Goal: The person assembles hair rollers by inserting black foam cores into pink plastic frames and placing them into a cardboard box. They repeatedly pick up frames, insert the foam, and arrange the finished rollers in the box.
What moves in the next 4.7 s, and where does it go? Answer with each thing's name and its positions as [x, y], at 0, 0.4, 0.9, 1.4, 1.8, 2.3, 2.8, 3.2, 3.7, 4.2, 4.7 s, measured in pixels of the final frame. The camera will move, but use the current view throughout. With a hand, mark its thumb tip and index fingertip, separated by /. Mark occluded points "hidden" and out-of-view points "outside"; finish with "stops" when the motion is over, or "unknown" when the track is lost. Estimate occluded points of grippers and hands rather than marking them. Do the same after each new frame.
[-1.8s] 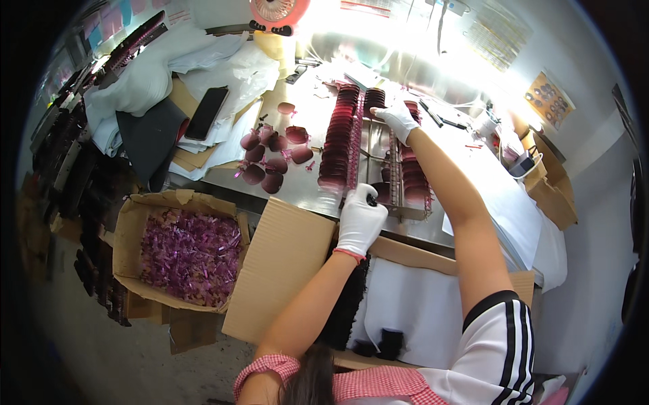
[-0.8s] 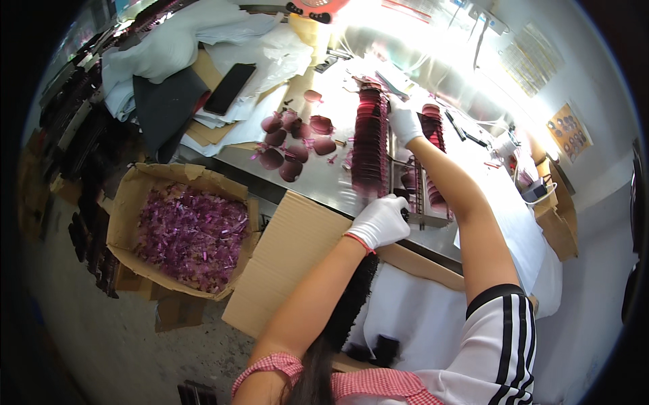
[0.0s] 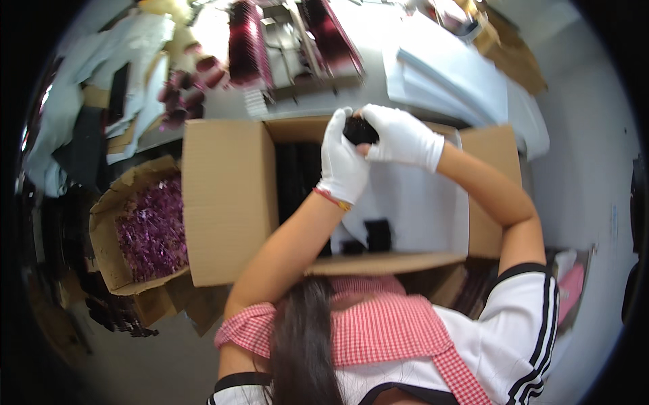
metal lens rack: [292, 46] [292, 46] [292, 46] [289, 45] [289, 44] [299, 36] [296, 38] [298, 35] [307, 27] [301, 34] [302, 33]
stack of dark lenses: [359, 130] [373, 217] [377, 226] [377, 218] stops
stack of dark lenses: hidden hidden hidden [245, 63] [245, 76] [265, 87] [296, 97] [296, 87] [284, 67] [295, 90] [297, 76]
left hand: [334, 113]/[354, 111] [356, 166]/[354, 164] [239, 77]/[217, 51] [255, 82]/[233, 56] [258, 99]/[245, 97] [277, 93]/[271, 81] [247, 63]/[226, 48] [247, 51]/[237, 45] [268, 64]/[268, 76] [237, 40]/[220, 21] [233, 33]/[230, 32]
right hand: [362, 150]/[360, 122] [377, 214]/[362, 199] [360, 217]/[359, 193] [283, 95]/[291, 95] [286, 101]/[290, 101] [254, 116]/[263, 55] [298, 107]/[285, 87] [295, 96]/[283, 76] [272, 80]/[274, 45] [293, 99]/[287, 84] [289, 88]/[284, 68]

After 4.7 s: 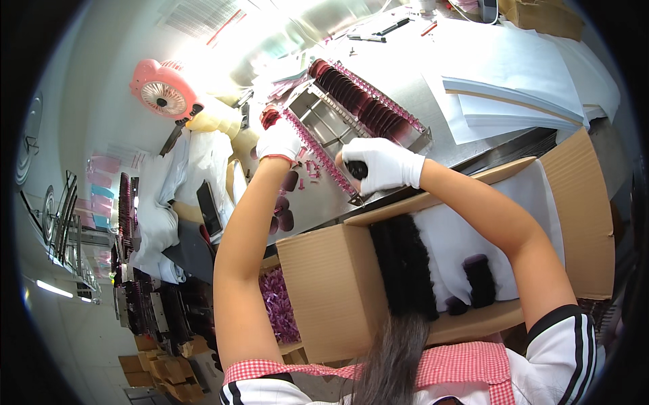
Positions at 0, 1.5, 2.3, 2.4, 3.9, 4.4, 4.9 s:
metal lens rack: [338, 127] [345, 119] [352, 129] [354, 129] [351, 98] [342, 136] [342, 136]
stack of dark lenses: [356, 169] [354, 161] [427, 128] [426, 128] [428, 147] [421, 246] [436, 287]
left hand: [284, 132]/[281, 131] [308, 153]/[305, 150] [389, 129]/[357, 105] [390, 128]/[360, 106] [368, 146]/[364, 129] [437, 247]/[427, 208] [435, 310]/[441, 288]
right hand: [354, 184]/[341, 166] [341, 181]/[338, 140] [418, 142]/[412, 122] [418, 143]/[411, 123] [408, 170]/[417, 123] [417, 270]/[426, 216] [451, 289]/[453, 273]

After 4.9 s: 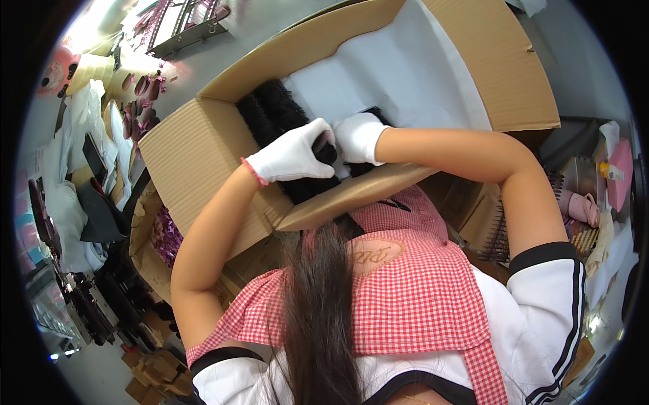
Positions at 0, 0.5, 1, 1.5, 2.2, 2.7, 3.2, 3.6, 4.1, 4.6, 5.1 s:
metal lens rack: [185, 22] [185, 22] [185, 22] outside [200, 18] [201, 20] [193, 13] [204, 15] [207, 21] [199, 24] [201, 27]
stack of dark lenses: [327, 150] [360, 158] [362, 166] [355, 154] stops
stack of dark lenses: hidden hidden hidden hidden outside outside [199, 20] [200, 42] [201, 30] [198, 33] [192, 41]
white liner sheet: [396, 86] [403, 79] [403, 61] stops
left hand: [328, 169]/[328, 144] [361, 165]/[359, 143] [367, 135]/[353, 133] [304, 108]/[301, 108] outside outside [190, 32]/[193, 27] outside outside [179, 5]/[177, 2] outside
right hand: [347, 151]/[346, 135] [380, 139]/[372, 118] [373, 112]/[367, 93] [193, 58]/[182, 44] [225, 65]/[215, 59] [225, 64]/[219, 59] [188, 34]/[187, 8] [204, 47]/[192, 38] [196, 43]/[195, 17] [196, 43]/[189, 22] [194, 49]/[188, 24]

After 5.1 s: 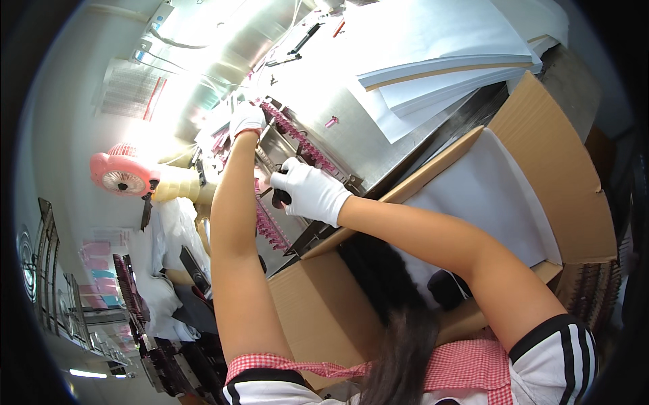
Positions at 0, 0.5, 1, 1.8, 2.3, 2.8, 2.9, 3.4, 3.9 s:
metal lens rack: [286, 177] [288, 181] [288, 181] [288, 181] [288, 181] [288, 181] [285, 173] [211, 220] [203, 300]
stack of dark lenses: [282, 196] [293, 204] [418, 268] [442, 264] [446, 260] hidden hidden hidden hidden
white liner sheet: [487, 197] [487, 197] [487, 197] [476, 203] [483, 205] [476, 238] [464, 252] [477, 242] [477, 242]
left hand: [252, 106]/[247, 103] [284, 194]/[290, 182] [423, 281]/[425, 268] [452, 270]/[438, 252] [457, 267]/[438, 254] [443, 266]/[428, 241] [416, 268]/[400, 242] [252, 230]/[176, 254] [206, 322]/[165, 314]
right hand: [286, 204]/[271, 178] [288, 223]/[280, 179] [445, 228]/[431, 212] [464, 248]/[456, 238] [438, 245]/[441, 237] [319, 223]/[298, 212] [317, 225]/[305, 212] [190, 246]/[207, 224] [243, 281]/[270, 273]

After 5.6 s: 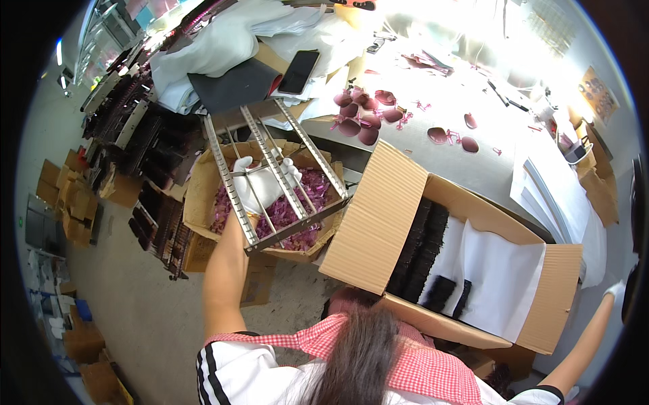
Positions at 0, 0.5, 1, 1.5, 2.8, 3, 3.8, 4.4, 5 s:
metal lens rack: [274, 174] [314, 138] [419, 102] [406, 125] hidden hidden hidden hidden hidden
purple tinted lens: [469, 145] [469, 145] [469, 145] [469, 145] [469, 145] [469, 145] [465, 146] [464, 141] [442, 156]
purple tinted lens: [437, 136] [437, 136] [437, 136] [437, 136] [437, 136] [437, 136] [431, 137] [436, 142] [441, 159]
left hand: [248, 158]/[281, 149] [297, 143]/[286, 101] [403, 132]/[381, 60] [376, 145]/[374, 83] [424, 173]/[430, 162] [417, 167]/[422, 154] [426, 152]/[415, 130] [442, 147]/[437, 143] [433, 128]/[447, 136]
right hand: [622, 283]/[619, 280] [584, 241]/[583, 240] [446, 173]/[450, 173] [507, 71]/[446, 1] unknown

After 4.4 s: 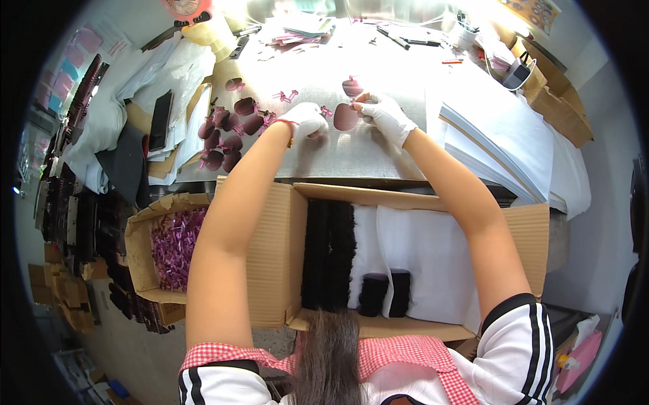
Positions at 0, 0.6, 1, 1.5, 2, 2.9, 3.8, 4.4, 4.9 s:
metal rack full of tinted lenses: hidden hidden hidden hidden hidden hidden [465, 378] [470, 372] [558, 377]
white liner sheet: [426, 263] [426, 263] [426, 263] [426, 263] [426, 263] [426, 263] [422, 243] [437, 262] [437, 262]
purple tinted lens: [346, 117] [303, 158] [289, 168] [284, 197] [237, 284] [251, 298] hidden hidden hidden
purple tinted lens: [315, 131] [301, 163] [289, 172] [284, 200] [233, 290] [247, 303] hidden hidden hidden
purple tinted lens: [352, 88] [351, 85] [307, 125] [287, 190] [240, 280] [252, 298] hidden hidden hidden
left hand: [325, 133]/[321, 129] [283, 129]/[307, 128] [252, 135]/[291, 135] [309, 204]/[309, 187] [251, 286]/[256, 293] [253, 303]/[252, 302] [370, 254]/[372, 248] [387, 261]/[394, 241] [544, 351]/[592, 343]
right hand: [352, 105]/[353, 105] [346, 89]/[354, 85] [308, 108]/[303, 114] [278, 185]/[288, 181] [223, 264]/[243, 272] [162, 231]/[163, 193] outside/[470, 404] [464, 390]/[464, 384] outside/[562, 401]

